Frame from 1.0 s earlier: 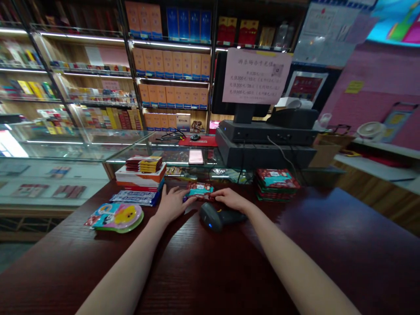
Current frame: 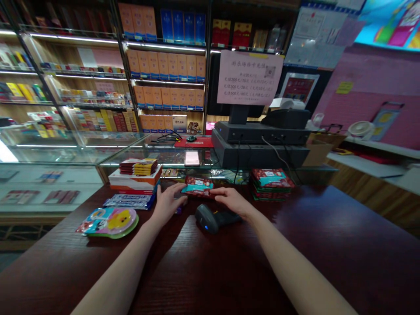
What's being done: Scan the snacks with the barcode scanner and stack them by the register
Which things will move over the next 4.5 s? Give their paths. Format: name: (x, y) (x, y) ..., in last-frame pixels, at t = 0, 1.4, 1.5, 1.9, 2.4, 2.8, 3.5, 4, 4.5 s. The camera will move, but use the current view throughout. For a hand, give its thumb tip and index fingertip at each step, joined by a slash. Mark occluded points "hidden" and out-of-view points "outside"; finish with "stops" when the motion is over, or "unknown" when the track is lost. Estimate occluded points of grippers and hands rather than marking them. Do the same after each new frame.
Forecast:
red and teal snack packet: (197, 186) (211, 189) (210, 189) (212, 187) (212, 189) (208, 191) (195, 185) (185, 183) (182, 182)
left hand: (185, 196)/(188, 186) (194, 189)/(195, 186) (193, 188)/(193, 185) (202, 195)/(194, 173) (201, 195)/(197, 172) (194, 197)/(203, 173) (184, 194)/(186, 171) (176, 193)/(177, 170) (174, 193)/(174, 170)
right hand: (215, 198)/(208, 192) (226, 193)/(222, 192) (224, 193)/(221, 192) (230, 184)/(229, 187) (229, 183)/(228, 183) (223, 186)/(222, 186) (223, 196)/(220, 191) (227, 234)/(216, 208) (224, 221)/(217, 211)

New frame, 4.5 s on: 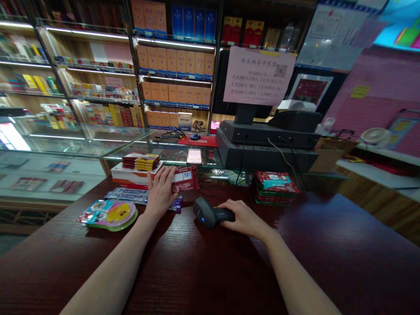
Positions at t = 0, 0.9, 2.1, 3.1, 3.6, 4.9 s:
red and teal snack packet: (182, 179) (182, 180) (186, 180) (206, 189) stops
black handheld barcode scanner: (211, 214) (210, 201) (208, 219) stops
left hand: (175, 190)/(176, 167) (175, 188)/(177, 168) (178, 190)/(179, 167) (195, 194)/(200, 174) (192, 195)/(199, 174) (188, 186)/(190, 186)
right hand: (223, 222)/(217, 212) (214, 213)/(213, 199) (216, 234)/(211, 208) (217, 192)/(217, 191) (218, 190)/(221, 193) (226, 191)/(223, 190)

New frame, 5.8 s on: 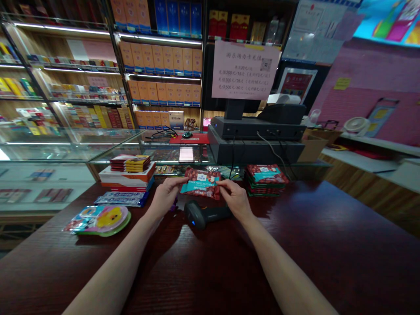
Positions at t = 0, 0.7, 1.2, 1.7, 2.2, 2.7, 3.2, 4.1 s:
red and teal snack packet: (201, 184) (205, 177) (216, 170) (240, 165) (255, 167) (254, 171) stops
left hand: (179, 185)/(188, 179) (190, 190)/(193, 174) (203, 183)/(206, 166) (232, 178)/(237, 161) (253, 179)/(254, 163) (255, 181)/(254, 169) (254, 182)/(254, 168) (258, 178)/(245, 162)
right hand: (221, 187)/(215, 185) (221, 193)/(221, 175) (234, 187)/(235, 169) (264, 181)/(265, 163) (283, 181)/(280, 163) (282, 181)/(277, 166) (281, 183)/(278, 168) (282, 185)/(283, 163)

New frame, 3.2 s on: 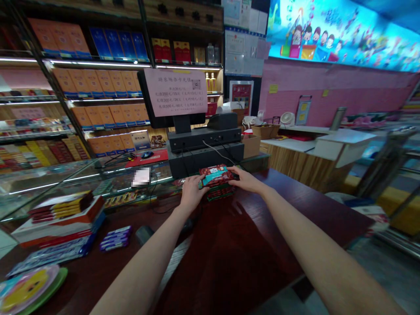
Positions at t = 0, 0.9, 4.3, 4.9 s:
red and teal snack packet: (215, 175) (216, 175) (238, 169) (238, 169)

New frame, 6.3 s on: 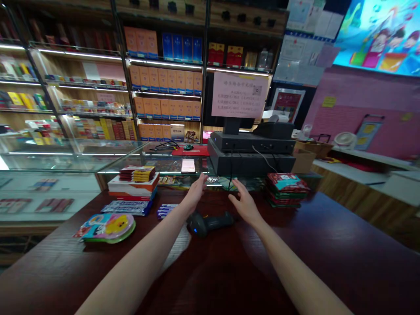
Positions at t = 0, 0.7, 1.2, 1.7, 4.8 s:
yellow and brown wafer bar: (138, 169) (138, 169) (138, 169) (138, 169) (167, 171)
stack of orange-white boxes topped with wafer bars: (135, 186) (135, 186) (135, 186) hidden (163, 186)
left hand: (203, 174)/(210, 175) (163, 178)/(167, 175) (124, 170)/(120, 166) unknown
right hand: (230, 195)/(230, 180) (193, 196)/(189, 185) (170, 193)/(167, 181) (161, 198)/(160, 185) (176, 189)/(179, 172)

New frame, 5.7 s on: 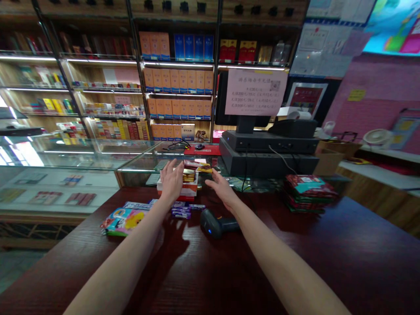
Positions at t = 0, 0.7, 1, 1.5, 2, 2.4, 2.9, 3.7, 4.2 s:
yellow and brown wafer bar: (198, 167) (223, 181) (222, 185) (222, 189) (226, 188) (225, 192) (223, 193) (217, 190) (209, 185)
left hand: (180, 166)/(183, 163) (207, 189)/(207, 178) (205, 192)/(205, 182) (206, 190)/(205, 183) (211, 195)/(210, 183) (211, 198)/(208, 176) (209, 200)/(212, 180) (205, 198)/(208, 179) (200, 195)/(201, 177)
right hand: (205, 181)/(206, 167) (237, 191)/(237, 181) (236, 195)/(237, 188) (236, 198)/(235, 195) (241, 192)/(241, 193) (239, 191)/(239, 193) (236, 193)/(236, 194) (240, 192)/(236, 186) (231, 220)/(227, 201)

